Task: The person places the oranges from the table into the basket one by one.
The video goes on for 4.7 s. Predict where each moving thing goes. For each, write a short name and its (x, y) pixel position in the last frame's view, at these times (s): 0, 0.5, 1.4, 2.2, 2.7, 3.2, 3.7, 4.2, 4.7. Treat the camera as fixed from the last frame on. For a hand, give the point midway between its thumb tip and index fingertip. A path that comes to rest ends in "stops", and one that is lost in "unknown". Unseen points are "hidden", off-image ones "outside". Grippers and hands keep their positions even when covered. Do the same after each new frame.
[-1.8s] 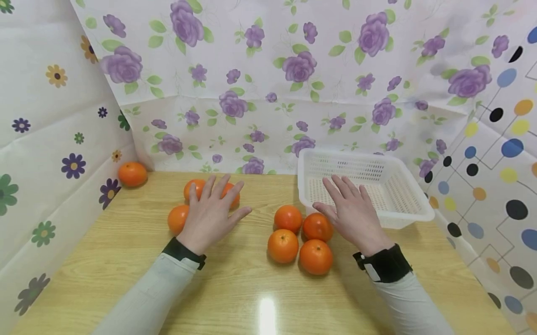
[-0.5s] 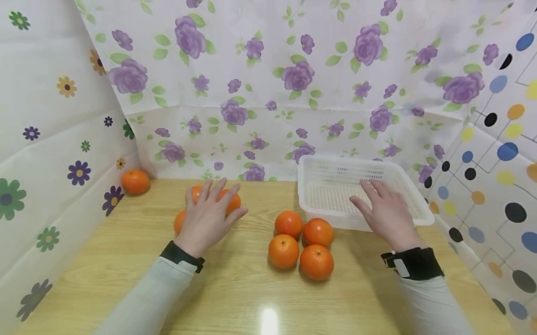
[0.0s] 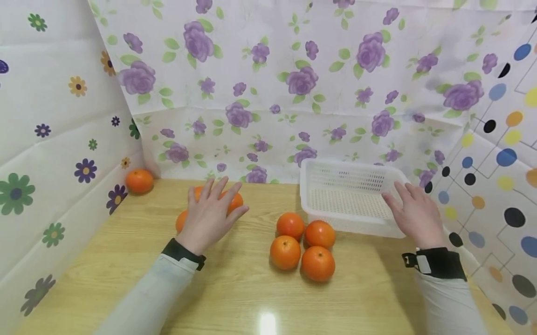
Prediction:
white plastic basket: (359, 197) (359, 197) (357, 198) (349, 197) (339, 196) (328, 195) (318, 194) (307, 193) (300, 193)
left hand: (242, 196) (238, 195) (240, 196) (240, 195) (243, 197) (245, 199) (249, 204) (252, 208) (252, 209)
right hand: (384, 188) (396, 191) (402, 198) (392, 199) (383, 197) (371, 197) (360, 197) (349, 198) (342, 197)

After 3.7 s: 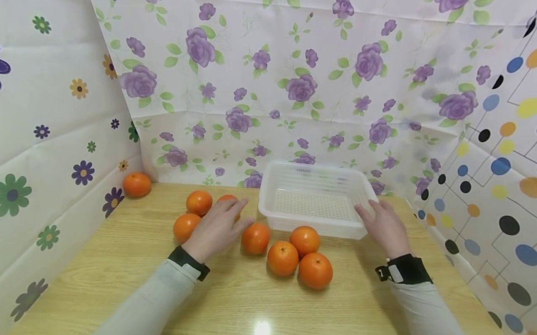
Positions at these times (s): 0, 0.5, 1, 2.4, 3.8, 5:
white plastic basket: (316, 199) (306, 198) (298, 198) (284, 195) stops
left hand: (248, 208) (251, 212) (250, 213) (233, 210) (232, 210) (257, 220)
right hand: (358, 202) (347, 203) (340, 202) (323, 202) (324, 218) (324, 217)

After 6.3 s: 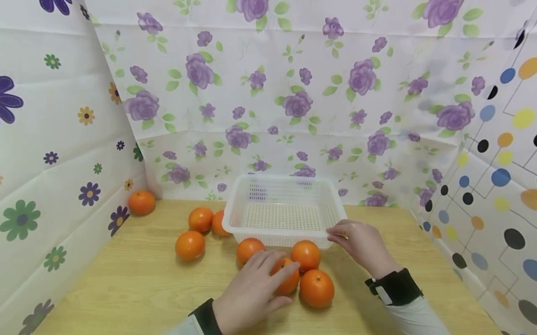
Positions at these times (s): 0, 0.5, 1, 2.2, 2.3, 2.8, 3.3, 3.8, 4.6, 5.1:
orange: (284, 275) (284, 275) (283, 275) (283, 275) (283, 275) (280, 266) (271, 238) (261, 214) (256, 206) (255, 208)
left hand: (293, 280) (290, 283) (287, 278) (289, 277) (289, 277) (286, 269) (276, 240) (266, 214) (261, 203) (261, 204)

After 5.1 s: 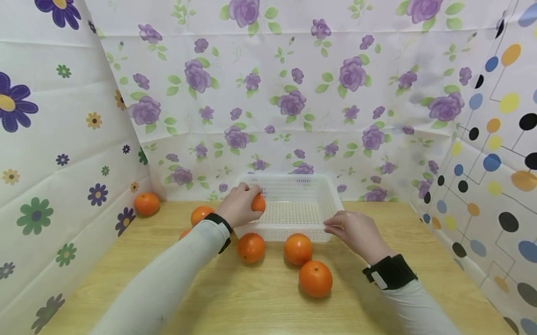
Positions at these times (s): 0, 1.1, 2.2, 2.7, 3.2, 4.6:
orange: (253, 204) (252, 209) (251, 215) stops
left hand: (259, 200) (258, 206) (257, 213) stops

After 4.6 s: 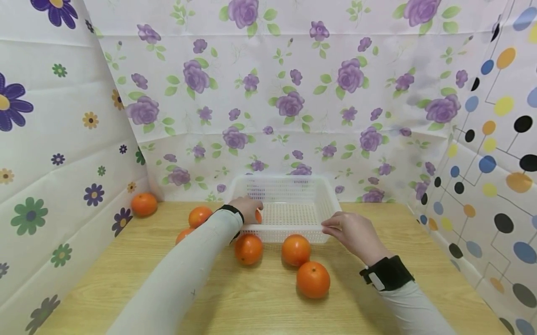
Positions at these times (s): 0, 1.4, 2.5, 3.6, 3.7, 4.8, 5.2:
left hand: (257, 215) (263, 211) (265, 200) (264, 205) (264, 208) (264, 231) (264, 241)

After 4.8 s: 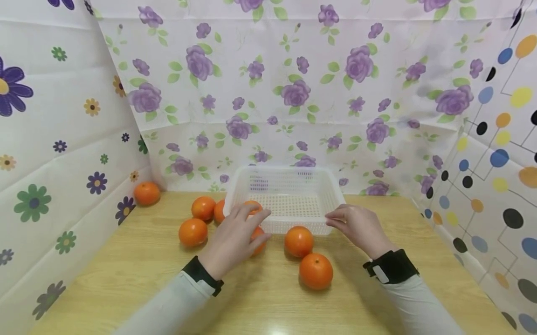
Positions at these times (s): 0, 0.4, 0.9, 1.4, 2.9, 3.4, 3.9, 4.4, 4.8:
left hand: (267, 223) (268, 233) (268, 240) (266, 241) (259, 240) stops

